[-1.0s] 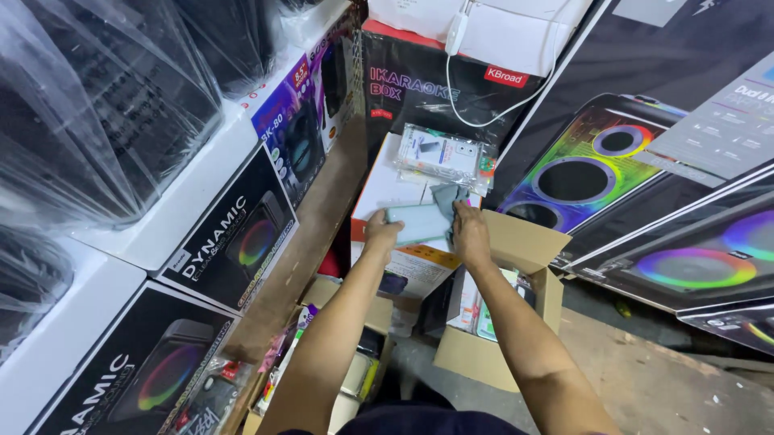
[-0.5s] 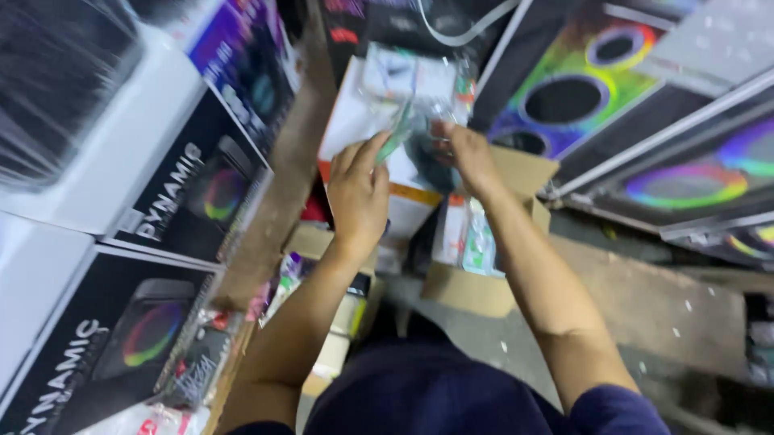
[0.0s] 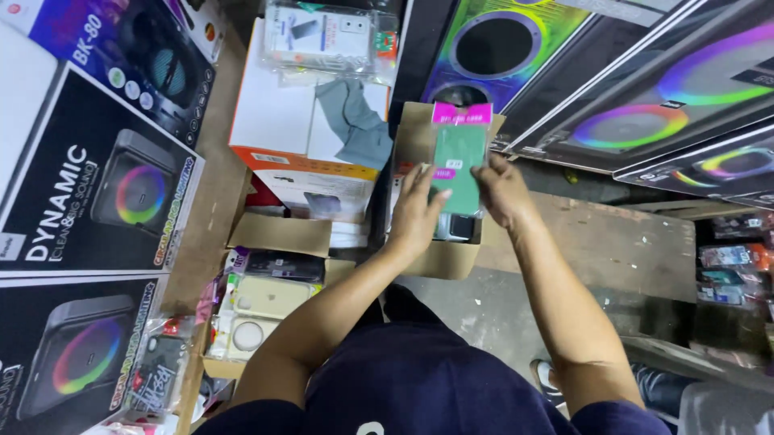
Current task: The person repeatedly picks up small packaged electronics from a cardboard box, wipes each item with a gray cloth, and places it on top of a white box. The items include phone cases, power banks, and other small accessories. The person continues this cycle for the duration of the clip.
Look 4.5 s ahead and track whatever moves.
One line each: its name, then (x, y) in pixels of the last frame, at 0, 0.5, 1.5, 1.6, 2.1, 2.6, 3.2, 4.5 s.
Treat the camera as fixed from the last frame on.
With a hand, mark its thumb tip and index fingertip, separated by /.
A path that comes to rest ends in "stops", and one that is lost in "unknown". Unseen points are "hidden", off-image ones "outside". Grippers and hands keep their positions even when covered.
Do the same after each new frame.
green phone case in pink-topped package: (460, 163) (430, 193) (394, 206) stops
gray cloth: (356, 121) (356, 121) (345, 108) (353, 117) (364, 108) (260, 106) (353, 106) (326, 87)
phone case in white printed plastic package: (324, 36) (324, 36) (335, 31) (336, 37) (308, 113) (323, 117) (305, 129) (301, 129)
left hand: (448, 193)/(435, 167) (418, 230)/(411, 208) (298, 60)/(317, 35) (302, 59)/(314, 41) (296, 141)/(291, 121) (279, 156)/(278, 136) (278, 158)/(283, 135) (275, 133)/(247, 104)
right hand: (473, 171)/(474, 154) (443, 205)/(451, 185) (351, 135)/(337, 111) (363, 137)/(349, 114) (365, 109)/(358, 92) (268, 124)/(263, 115) (359, 130)/(353, 107) (330, 116)/(326, 89)

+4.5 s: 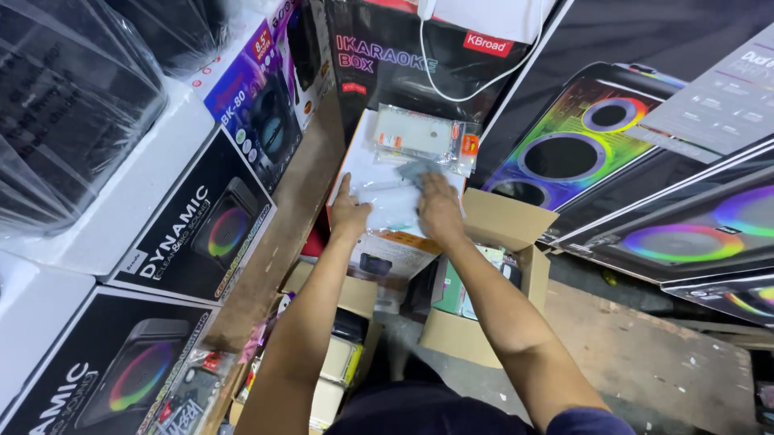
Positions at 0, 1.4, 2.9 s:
gray cloth: (418, 173) (403, 190) (426, 213)
phone case in white printed plastic package: (393, 204) (512, 278) (487, 286)
left hand: (367, 204)/(348, 176) (491, 298)/(485, 281) (397, 145)/(408, 132)
right hand: (421, 198)/(421, 175) (525, 287)/(524, 281) (442, 220)/(434, 206)

